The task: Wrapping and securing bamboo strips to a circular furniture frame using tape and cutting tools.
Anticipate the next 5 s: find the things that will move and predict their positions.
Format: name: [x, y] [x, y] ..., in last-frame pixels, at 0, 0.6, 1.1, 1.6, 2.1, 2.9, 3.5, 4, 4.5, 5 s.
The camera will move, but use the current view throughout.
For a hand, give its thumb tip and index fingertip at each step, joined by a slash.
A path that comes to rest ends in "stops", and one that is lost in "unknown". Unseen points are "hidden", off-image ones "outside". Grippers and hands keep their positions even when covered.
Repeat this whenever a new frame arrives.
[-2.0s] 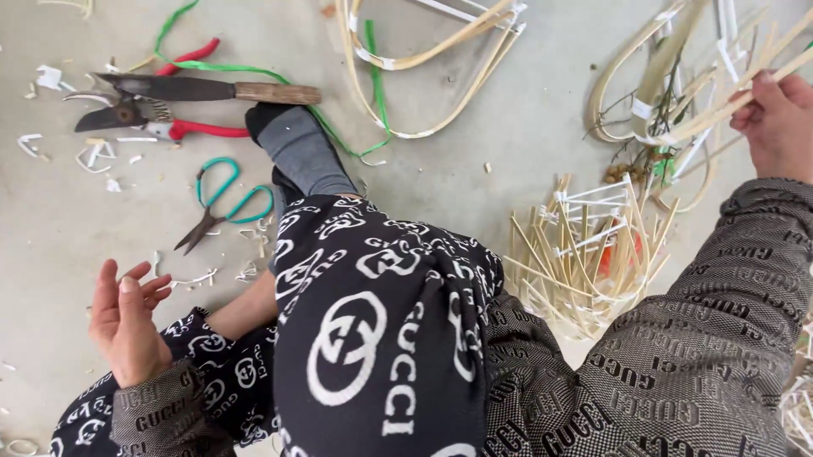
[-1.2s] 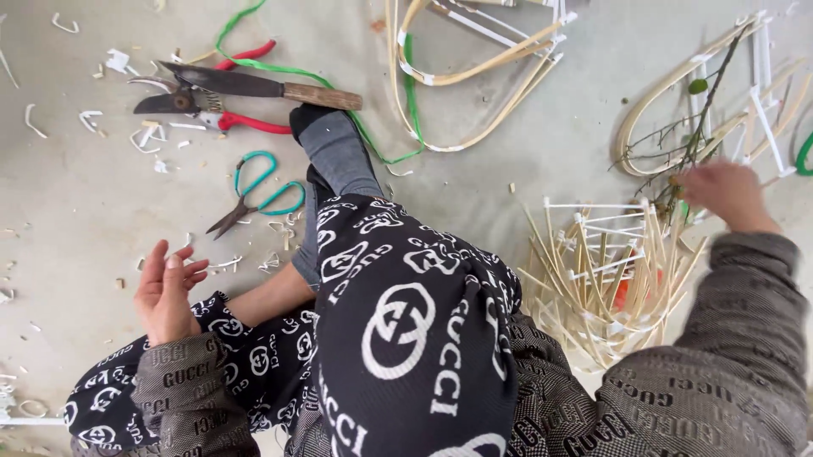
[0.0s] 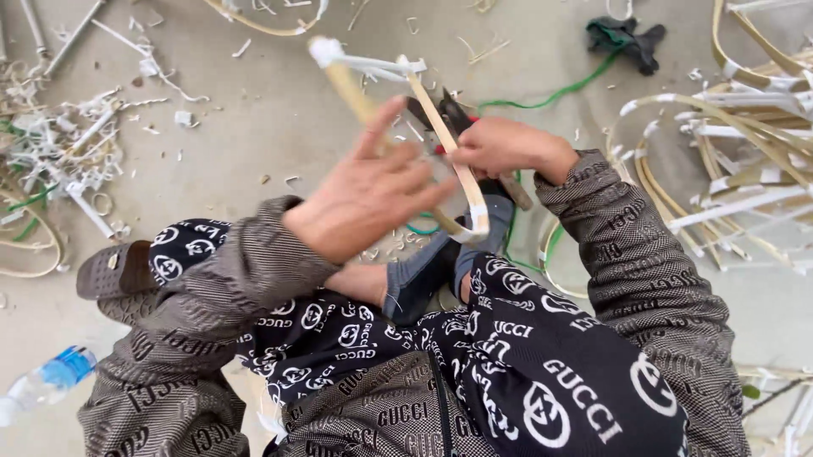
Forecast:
teal-handled scissors: [426, 225] [399, 207] [382, 208] [396, 200] [393, 210] [398, 213] [439, 184] [395, 238] [406, 243] [405, 204]
small arched bamboo frame with white crossbar: [413, 140] [332, 118] [324, 125] [376, 112] [355, 110] [366, 118] [325, 122] [311, 165] [358, 193] [390, 101]
left hand: [412, 194]/[463, 179] [321, 180]/[329, 158] [332, 179]/[339, 139] [380, 206]/[394, 164] [373, 209]/[380, 171] [388, 217]/[389, 174] [306, 189]/[314, 148] [202, 85]/[243, 92] [284, 79]/[316, 94] [381, 174]/[402, 145]
right hand: [460, 153]/[472, 162] [428, 219]/[418, 191] [412, 229]/[393, 208] [464, 210]/[412, 233] [455, 225]/[412, 240] [473, 217]/[420, 252] [511, 193]/[425, 218] [468, 227]/[421, 254] [483, 221]/[441, 285] [461, 209]/[407, 235]

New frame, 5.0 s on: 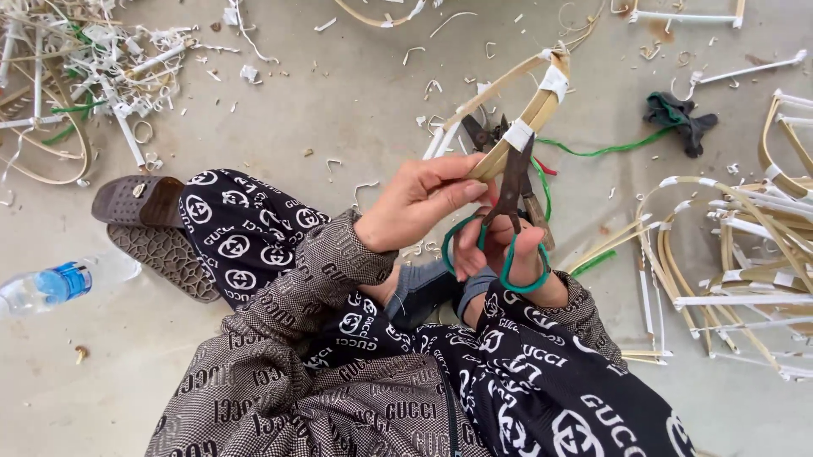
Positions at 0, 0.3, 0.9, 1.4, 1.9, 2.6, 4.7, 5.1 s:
teal-handled scissors: [504, 218] [516, 227] [497, 233] [518, 232] [524, 231] [513, 234] [556, 200] [507, 226]
small arched bamboo frame with white crossbar: [502, 121] [498, 127] [487, 102] [474, 103] [460, 128] [467, 116] [518, 137] [469, 162]
left hand: [471, 183]/[495, 163] [492, 218]/[513, 203] [471, 197]/[485, 169] [457, 207]/[469, 180] [471, 234]/[491, 205] [436, 215]/[462, 204] outside [451, 163]/[473, 149]
right hand: [536, 238]/[464, 247] [561, 250]/[480, 259] [554, 260]/[457, 265] [557, 252]/[496, 267] [580, 232]/[493, 277] [559, 246]/[493, 280] [510, 215]/[517, 208] [473, 243]/[482, 229]

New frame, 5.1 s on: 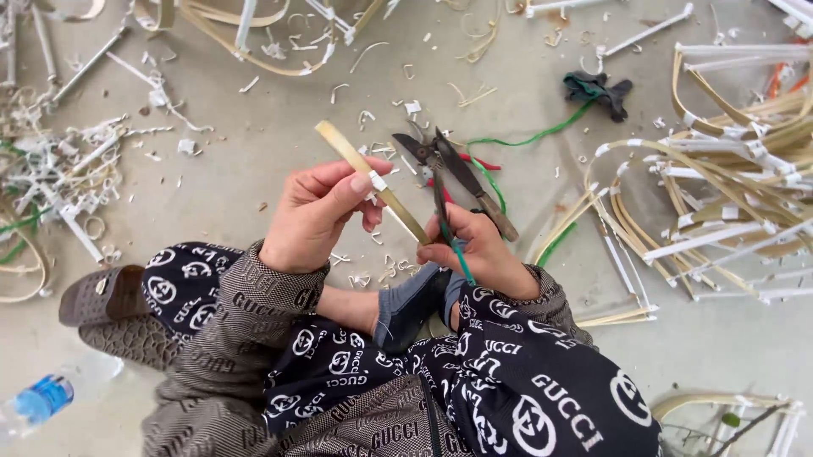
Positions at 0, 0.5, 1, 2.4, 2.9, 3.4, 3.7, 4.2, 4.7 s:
teal-handled scissors: [448, 231] [475, 187] [639, 148] [633, 207] [565, 169] [553, 190] [439, 253] [451, 243] [457, 237]
small arched bamboo frame with white crossbar: [379, 188] [434, 112] hidden [566, 187] stops
large double bamboo arch with white crossbars: hidden hidden hidden [542, 143] [441, 144] [340, 118] [354, 144] [382, 163] [405, 172]
left hand: [368, 191]/[388, 172] [338, 195]/[362, 176] [173, 227]/[137, 207] [352, 125]/[380, 100] [288, 132]/[329, 107] [374, 198]/[376, 169] [379, 196]/[379, 175] [402, 221]/[407, 203] [419, 228]/[419, 211]
right hand: [421, 256]/[427, 240] [449, 198]/[462, 185] [622, 122]/[644, 123] [597, 253]/[593, 233] [525, 193]/[521, 171] [550, 221]/[506, 173] [475, 281]/[416, 274] [487, 284]/[430, 296] [498, 273]/[444, 276]

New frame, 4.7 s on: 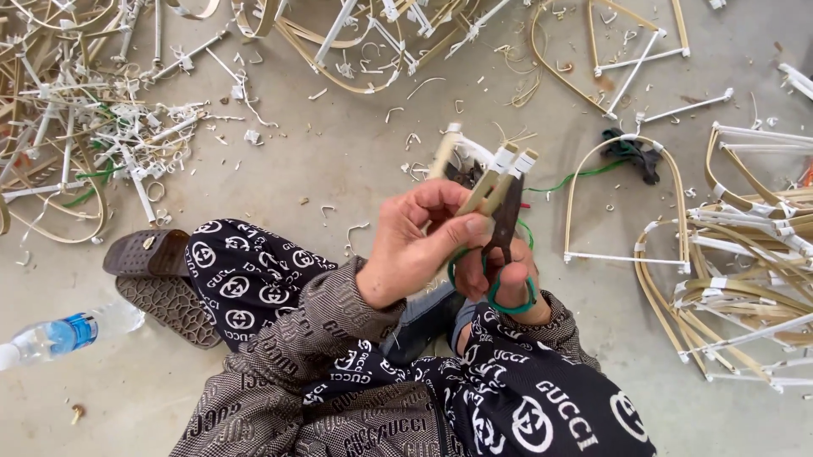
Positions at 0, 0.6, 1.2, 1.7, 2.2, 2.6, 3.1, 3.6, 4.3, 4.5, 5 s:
teal-handled scissors: [500, 241] [486, 254] [536, 250] [486, 252] [469, 258] [484, 254] [553, 247] [477, 255] [510, 224] [490, 183] [529, 165]
large double bamboo arch with white crossbars: [473, 171] [449, 173] [424, 193] [439, 185] [405, 184] [430, 189] [385, 194] [411, 193] [340, 169] [326, 160] [310, 163]
left hand: [475, 221]/[475, 208] [451, 207]/[451, 198] [435, 233]/[434, 224] [447, 230]/[449, 220] [423, 216]/[424, 204] [441, 235]/[439, 225] [403, 242]/[402, 231] [430, 237]/[420, 224] [343, 213]/[337, 194] [342, 207]/[330, 167] [256, 136]/[241, 102]
right hand: [536, 277]/[478, 277] [530, 281]/[449, 293] [573, 258]/[512, 274] [530, 277]/[453, 287] [509, 278]/[441, 299] [524, 268]/[455, 289] [576, 240]/[523, 276] [513, 281]/[438, 296] [565, 242]/[486, 230] [477, 201]/[483, 184] [480, 194]/[489, 190]

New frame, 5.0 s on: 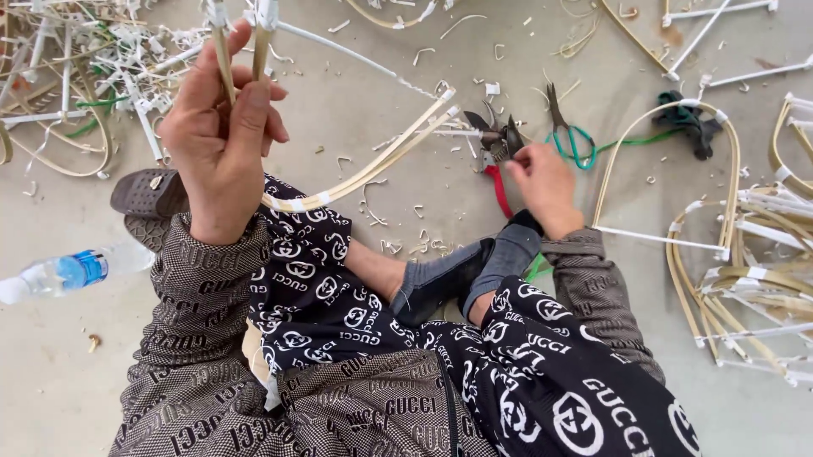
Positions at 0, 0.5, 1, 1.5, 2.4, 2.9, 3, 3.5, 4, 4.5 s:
wooden-handled knife: [514, 140] [533, 133] [542, 163] hidden [755, 332] hidden hidden hidden [799, 355] hidden
large double bamboo arch with white crossbars: [324, 121] [340, 102] [429, 139] [489, 175] [367, 124] [364, 99] [344, 101] [347, 103] [200, 110] [329, 95]
left hand: [260, 84]/[241, 39] [312, 123]/[285, 66] [409, 157]/[417, 107] [535, 220]/[551, 190] [422, 178]/[446, 150] [509, 197]/[541, 167] [504, 202]/[550, 161] [513, 197]/[555, 166] [358, 163]/[375, 139] [486, 185]/[526, 156]
right hand: [511, 160]/[522, 156] [511, 165]/[522, 150] [537, 182]/[547, 161] [589, 271]/[619, 184] [633, 283]/[692, 223] [561, 274]/[596, 185] [568, 271]/[603, 187] [578, 256]/[590, 181] [629, 314]/[654, 260] [574, 252]/[565, 181]

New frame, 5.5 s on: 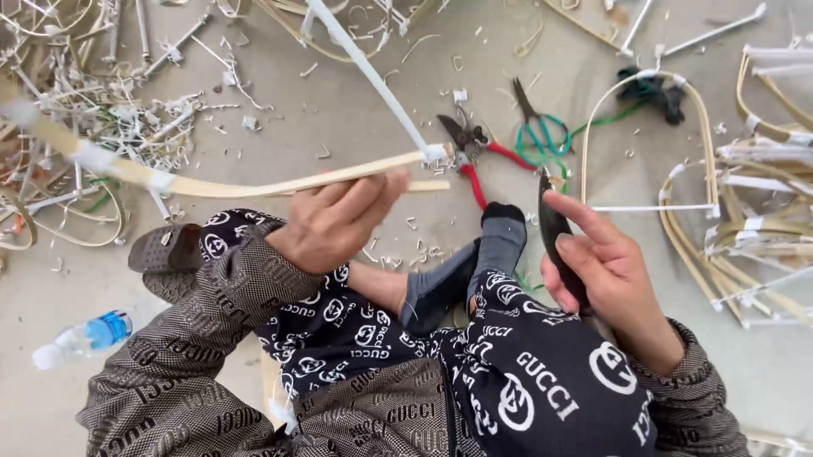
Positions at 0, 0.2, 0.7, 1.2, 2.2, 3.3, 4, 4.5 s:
wooden-handled knife: [561, 254] [550, 250] [542, 258] [540, 252] [498, 258] [541, 256] [507, 252] [509, 231]
large double bamboo arch with white crossbars: [222, 133] [321, 137] [435, 173] [415, 175] [442, 220] [326, 179] [352, 303] [260, 285]
left hand: [372, 198]/[398, 166] [399, 214]/[420, 189] [434, 228]/[445, 211] [431, 207]/[429, 156] [420, 229]/[446, 223] [367, 240]/[386, 224] [464, 197]/[471, 175] [418, 226]/[430, 208]
right hand: [564, 244]/[554, 189] [552, 235]/[544, 179] [539, 243]/[533, 178] [535, 246]/[544, 175] [508, 279]/[507, 202] [538, 258]/[539, 191] [505, 257]/[509, 183] [510, 275]/[510, 198]

